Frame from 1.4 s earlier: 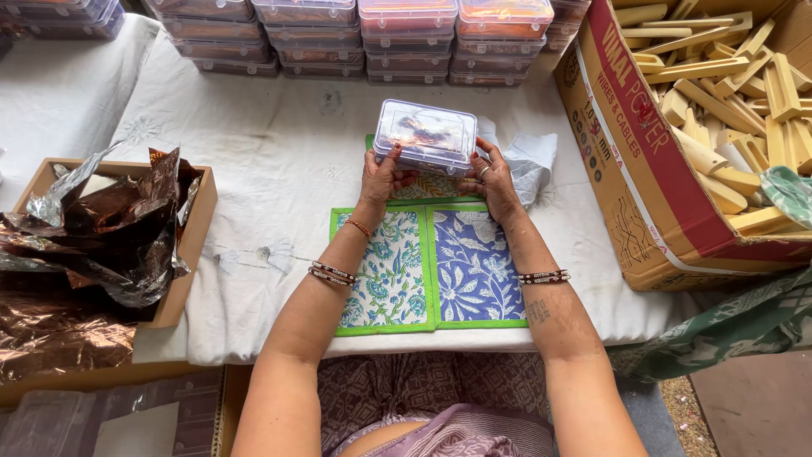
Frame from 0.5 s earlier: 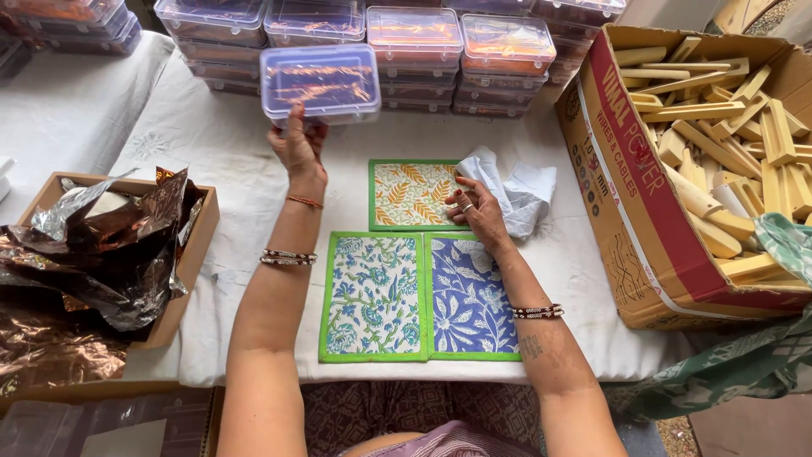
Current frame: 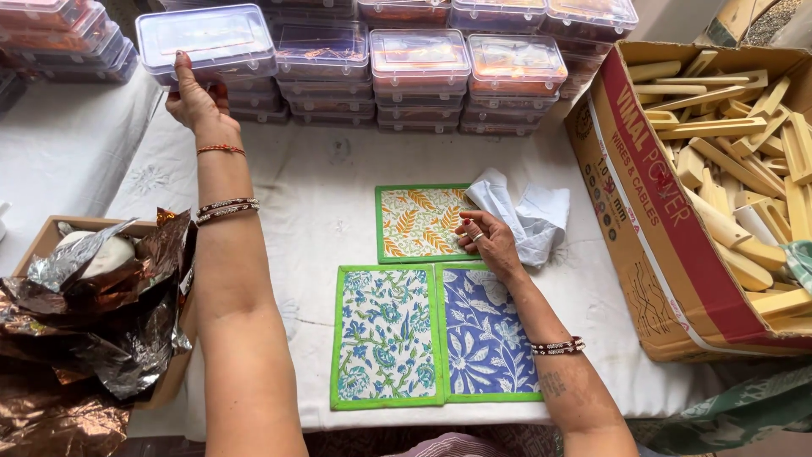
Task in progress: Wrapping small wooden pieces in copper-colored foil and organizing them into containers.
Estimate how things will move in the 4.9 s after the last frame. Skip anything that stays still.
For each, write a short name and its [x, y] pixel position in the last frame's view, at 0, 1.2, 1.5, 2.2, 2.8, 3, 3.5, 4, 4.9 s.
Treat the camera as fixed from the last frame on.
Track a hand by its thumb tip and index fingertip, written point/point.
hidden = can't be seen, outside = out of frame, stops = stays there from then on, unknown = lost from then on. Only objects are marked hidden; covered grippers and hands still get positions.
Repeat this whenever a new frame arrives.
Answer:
left hand: [178, 46]/[183, 70] [248, 85]/[243, 92] [411, 198]/[403, 183] [456, 281]/[451, 257] [457, 281]/[454, 268] stops
right hand: [466, 222]/[460, 214] [465, 225]/[460, 222] [468, 224]/[461, 222] [464, 254]/[462, 244] [752, 208]/[756, 197] [707, 236]/[716, 210] [742, 247]/[755, 252] [713, 242]/[714, 224] [742, 249]/[751, 223]

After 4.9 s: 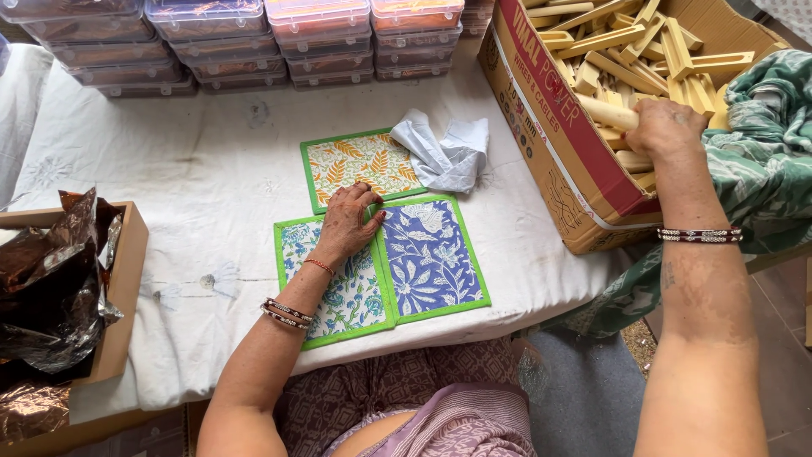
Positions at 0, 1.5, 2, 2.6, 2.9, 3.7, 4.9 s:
pale blue wiping cloth: [443, 151] [443, 151] [443, 151] [443, 151] [443, 151] [443, 151] [357, 160]
slotted pale wooden piece: [618, 117] hidden hidden [624, 55] [451, 93] [367, 182] [354, 197]
slotted pale wooden piece: hidden hidden hidden [646, 41] [455, 117] [388, 202] hidden
left hand: [384, 214]/[380, 202] [385, 216]/[380, 203] [385, 218]/[380, 203] [381, 214]/[378, 201] [373, 204]/[360, 166] [351, 195]/[346, 174] [361, 187]/[363, 198]
right hand: [628, 138]/[633, 114] [602, 137]/[609, 134] [588, 145]/[603, 139] [633, 61]/[634, 61] [477, 128]/[482, 120] [383, 182]/[390, 163] [381, 172]/[375, 158]

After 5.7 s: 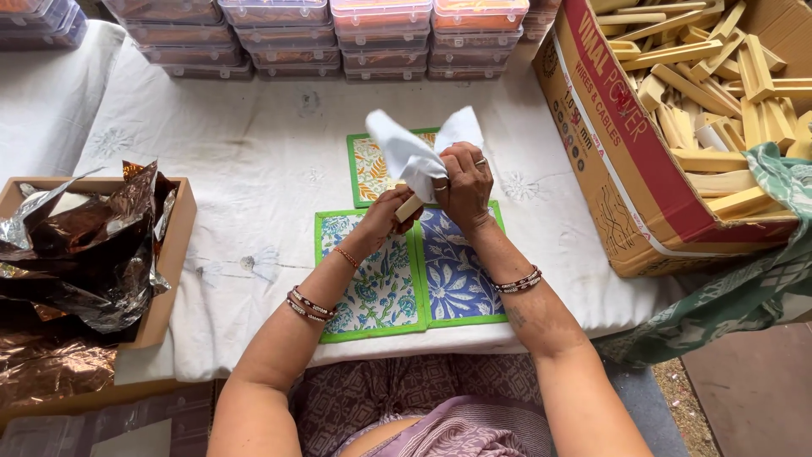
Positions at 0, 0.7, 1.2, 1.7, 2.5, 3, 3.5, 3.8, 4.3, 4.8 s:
pale blue wiping cloth: [421, 152] [376, 169] [446, 143] [404, 150] [407, 152] [401, 167] [475, 138] [396, 159] [410, 169] [404, 171]
slotted pale wooden piece: [411, 204] [424, 171] [428, 201] [420, 201] [408, 201] [428, 152] [430, 180] [420, 155] [430, 162] [423, 161]
left hand: [408, 191]/[423, 197] [396, 184]/[404, 175] [419, 194]/[430, 207] [375, 171]/[409, 188] [384, 174]/[413, 192] [386, 177]/[405, 176] [415, 187]/[427, 194] [411, 192]/[410, 160] [452, 341]/[471, 341] [396, 352]/[415, 321]
right hand: [426, 168]/[439, 166] [391, 207]/[379, 186] [465, 147]/[464, 157] [388, 191]/[395, 183] [402, 186]/[406, 176] [399, 202]/[398, 185] [475, 144]/[476, 138] [411, 182]/[421, 158] stops

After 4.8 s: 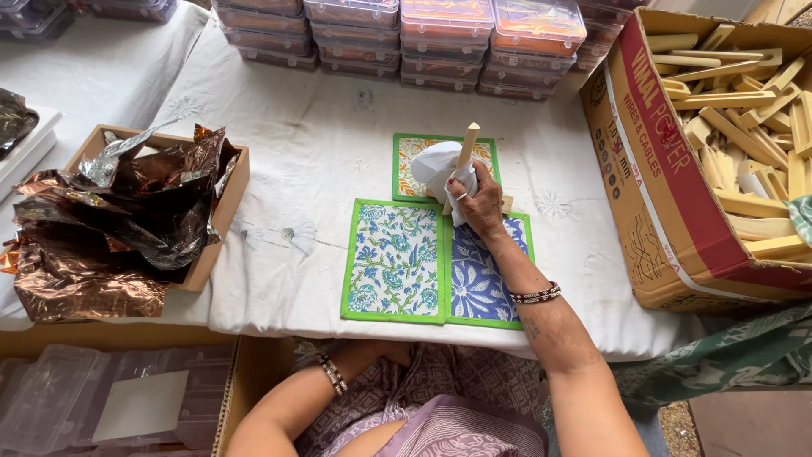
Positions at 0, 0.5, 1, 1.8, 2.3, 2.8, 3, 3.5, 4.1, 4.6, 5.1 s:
pale blue wiping cloth: [443, 171] [446, 170] [445, 170] [444, 172] [445, 173] [474, 148] [473, 145] [487, 135] [509, 148] [443, 175] [520, 141]
slotted pale wooden piece: [462, 165] [466, 165] [465, 165] [468, 165] [468, 166] [472, 165] [460, 164] [459, 182] [485, 183] [451, 214] [483, 176]
left hand: [407, 347]/[429, 320] [429, 413]/[445, 384] [426, 433]/[436, 412] [439, 420]/[447, 377] [417, 405]/[438, 396] [450, 163]/[449, 140] [418, 148]/[442, 147] [435, 181]/[439, 167] [454, 189]/[458, 169] [453, 204]/[463, 199] [468, 213]/[469, 178]
right hand: [450, 181]/[461, 162] [452, 181]/[463, 161] [452, 182]/[464, 159] [452, 183]/[463, 162] [453, 185]/[464, 162] [457, 184]/[478, 156] [468, 184]/[471, 154] [484, 167]/[496, 147] [532, 152]/[527, 166] [455, 178]/[461, 178] [550, 158]/[534, 159]

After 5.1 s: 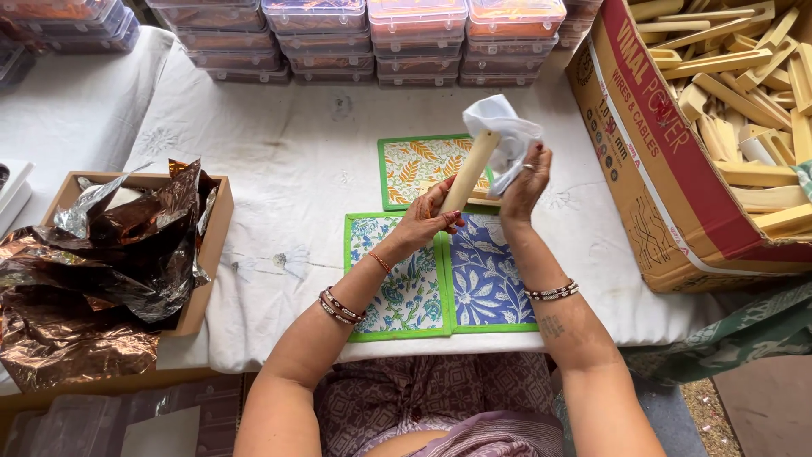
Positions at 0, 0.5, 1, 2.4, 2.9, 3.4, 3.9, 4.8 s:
pale blue wiping cloth: [505, 132] [493, 130] [430, 149] [437, 175] [403, 178] [455, 154] [405, 173] [447, 150]
slotted pale wooden piece: [468, 175] [465, 200] [435, 189] [418, 172] stops
slotted pale wooden piece: [482, 198] [482, 198] [482, 198] [436, 199] [476, 187] [444, 193] [473, 183] [450, 195]
left hand: [459, 212]/[457, 175] [467, 233]/[461, 186] [402, 171]/[442, 179] [427, 208]/[421, 189] [426, 206]/[417, 186] [431, 208]/[431, 183] [424, 202]/[427, 188] [443, 190]/[450, 185]
right hand: [538, 147]/[522, 149] [481, 158]/[501, 135] [438, 188]/[454, 160] [456, 197]/[445, 180] [423, 199]/[423, 174] [482, 180]/[475, 165] [428, 198]/[428, 180] [471, 160]/[476, 153]

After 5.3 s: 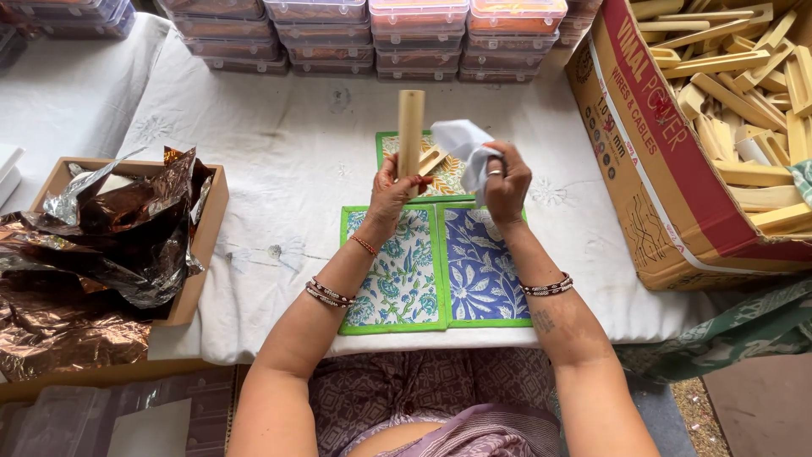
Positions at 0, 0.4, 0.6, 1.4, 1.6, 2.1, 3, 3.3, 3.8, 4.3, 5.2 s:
pale blue wiping cloth: [468, 150] [456, 193] [444, 188] [449, 170] [502, 142] [436, 175] [438, 180] [445, 173] [437, 185] [441, 176] [431, 189]
slotted pale wooden piece: [410, 140] [450, 159] [429, 148] [441, 192] [464, 180] [442, 175] [422, 170] [411, 171] [425, 196] [453, 153] [473, 176]
left hand: [419, 177]/[412, 155] [442, 191]/[442, 172] [432, 181]/[431, 163] [435, 178]/[447, 194] [447, 187]/[456, 197] [419, 174]/[435, 199] [416, 165]/[416, 157] [401, 160]/[396, 159] [426, 180]/[425, 189] [417, 169]/[431, 165] [435, 216]/[445, 199]
right hand: [497, 158]/[485, 150] [450, 181]/[459, 170] [436, 186]/[448, 149] [440, 171]/[447, 153] [496, 142]/[503, 129] [432, 175]/[438, 157] [430, 190]/[430, 161] [447, 181]/[445, 156] [441, 186]/[438, 165] [440, 175]/[450, 156] [426, 190]/[431, 172]

